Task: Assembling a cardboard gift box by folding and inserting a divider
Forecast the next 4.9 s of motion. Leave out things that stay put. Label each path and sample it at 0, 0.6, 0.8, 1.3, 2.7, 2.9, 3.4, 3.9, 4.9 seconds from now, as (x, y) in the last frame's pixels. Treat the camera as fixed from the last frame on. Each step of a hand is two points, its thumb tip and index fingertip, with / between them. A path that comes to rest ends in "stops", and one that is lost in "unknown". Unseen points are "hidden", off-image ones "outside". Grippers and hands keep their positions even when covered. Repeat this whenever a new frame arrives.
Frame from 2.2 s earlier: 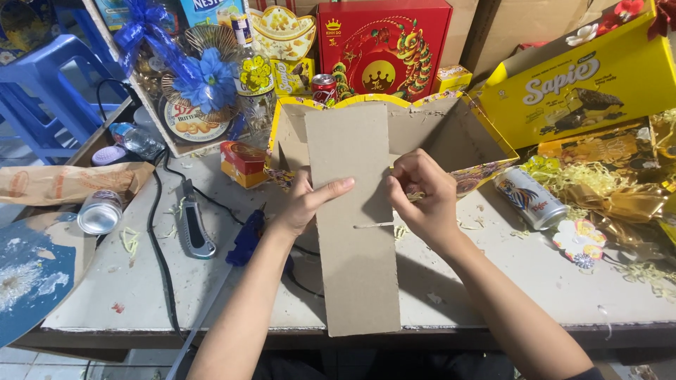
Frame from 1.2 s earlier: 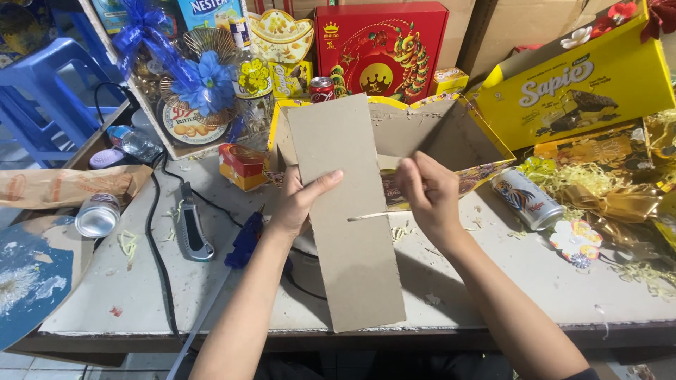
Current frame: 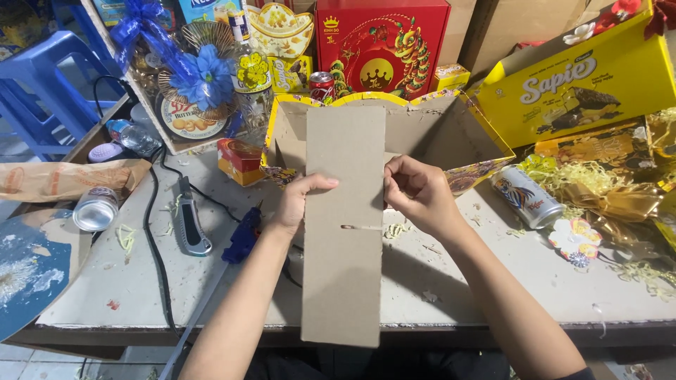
slotted grey cardboard divider: (343, 223) (340, 218) (345, 217) (345, 217) (342, 214) (348, 222) (347, 216) (338, 208) (345, 213)
left hand: (327, 186)/(327, 173) (329, 186)/(327, 169) (327, 184)/(320, 168) (333, 181)/(317, 172) (325, 180)/(315, 163) (335, 187)/(320, 173) (333, 178)/(317, 165) (318, 173)/(306, 164) (327, 175)/(314, 165)
right hand: (384, 182)/(381, 186) (385, 165)/(373, 170) (381, 168)/(377, 175) (383, 174)/(382, 172) (377, 183)/(376, 184) (378, 187)/(380, 189) (381, 182)/(378, 185) (381, 172)/(383, 179) (382, 191)/(381, 193)

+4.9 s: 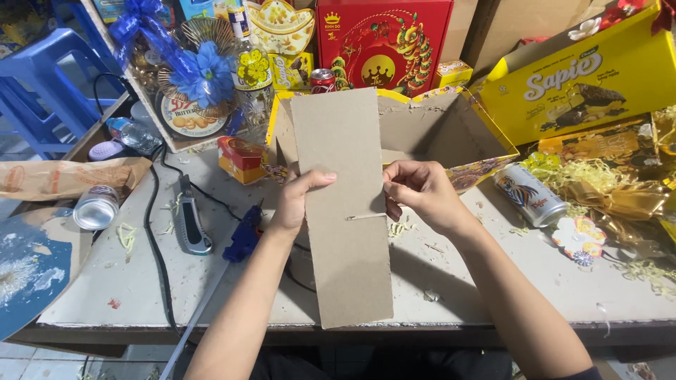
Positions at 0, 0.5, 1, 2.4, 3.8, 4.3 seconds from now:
left hand: (327, 173)/(314, 164) (324, 173)/(311, 166) (328, 172)/(312, 162) (335, 173)/(323, 161) (337, 160)/(324, 162) (332, 157)/(312, 155)
right hand: (383, 189)/(381, 191) (398, 172)/(391, 177) (370, 193)/(377, 185) (384, 187)/(384, 187) (385, 179)/(381, 180) (381, 181)/(379, 188)

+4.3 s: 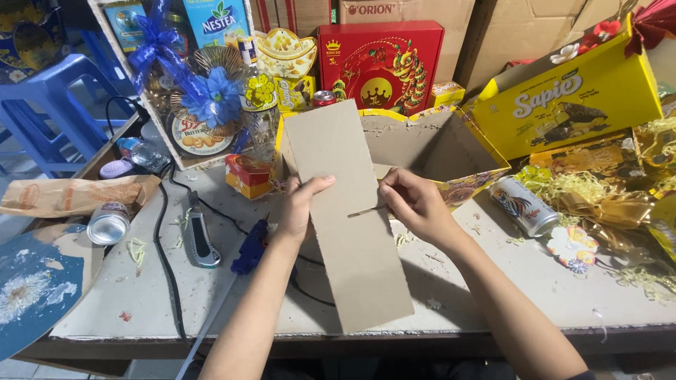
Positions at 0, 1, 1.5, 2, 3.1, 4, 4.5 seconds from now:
left hand: (336, 171)/(317, 170) (344, 182)/(337, 170) (342, 183)/(336, 168) (343, 186)/(341, 178) (334, 168)/(322, 171) (339, 182)/(328, 185) (326, 175)/(307, 179)
right hand: (383, 193)/(380, 199) (388, 194)/(385, 194) (389, 192)/(387, 192) (391, 187)/(389, 186) (382, 185)/(396, 156) (383, 195)/(377, 151) (378, 191)/(393, 155)

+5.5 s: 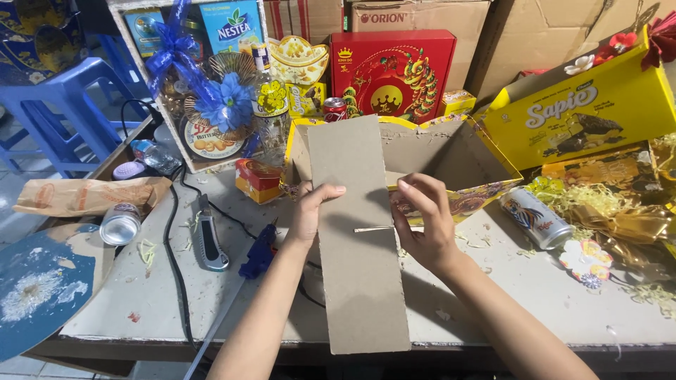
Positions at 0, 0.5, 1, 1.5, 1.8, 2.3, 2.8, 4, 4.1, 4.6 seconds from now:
left hand: (338, 189)/(323, 190) (337, 190)/(323, 187) (334, 180)/(316, 182) (336, 190)/(319, 189) (341, 189)/(323, 187) (330, 187)/(314, 188) (339, 190)/(320, 190) (339, 179)/(333, 173) (342, 181)/(334, 179) (347, 182)/(336, 188)
right hand: (397, 201)/(400, 182) (395, 203)/(401, 187) (394, 202)/(412, 177) (393, 213)/(387, 207) (398, 216)/(369, 219) (392, 205)/(391, 180) (398, 223)/(385, 216) (386, 207)/(417, 149) (383, 208)/(410, 150) (391, 206)/(405, 155)

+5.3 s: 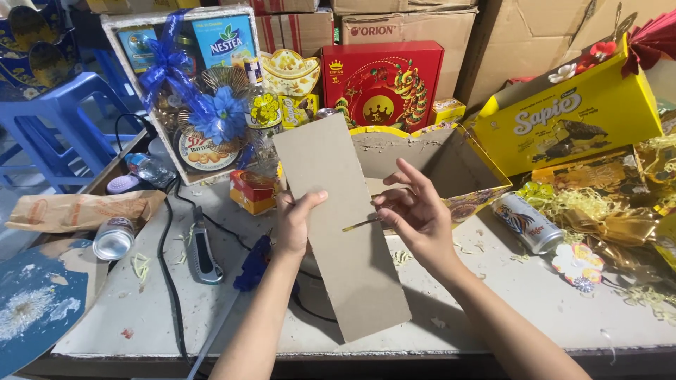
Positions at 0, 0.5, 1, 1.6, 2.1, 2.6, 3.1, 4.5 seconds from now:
left hand: (329, 191)/(317, 178) (337, 193)/(328, 197) (337, 194)/(328, 201) (335, 191)/(326, 196) (340, 193)/(328, 203) (321, 188)/(308, 194) (339, 196)/(328, 201) (336, 191)/(324, 208)
right hand: (380, 214)/(401, 161) (379, 216)/(392, 164) (385, 212)/(397, 161) (378, 213)/(396, 159) (383, 216)/(390, 162) (385, 207)/(398, 160) (378, 216)/(391, 163) (378, 217)/(372, 172)

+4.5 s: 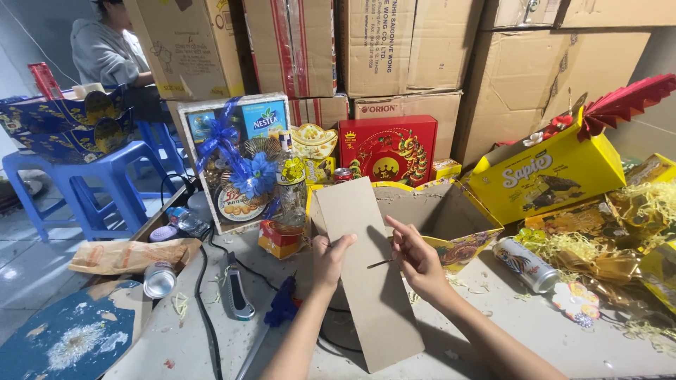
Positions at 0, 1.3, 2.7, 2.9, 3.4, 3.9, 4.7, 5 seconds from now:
slotted grey cardboard divider: (368, 270) (368, 265) (366, 269) (366, 270) (367, 270) (371, 264) (363, 255) (365, 260)
left hand: (359, 231)/(350, 245) (348, 234)/(338, 244) (353, 229)/(339, 241) (357, 226)/(343, 237) (357, 234)/(342, 244) (351, 234)/(345, 236) (342, 221)/(335, 230) (347, 229)/(355, 230)
right hand: (393, 254)/(387, 215) (397, 250)/(403, 212) (397, 251)/(389, 229) (399, 253)/(387, 233) (395, 257)/(386, 232) (404, 248)/(402, 219) (396, 246)/(396, 253) (394, 251)/(396, 254)

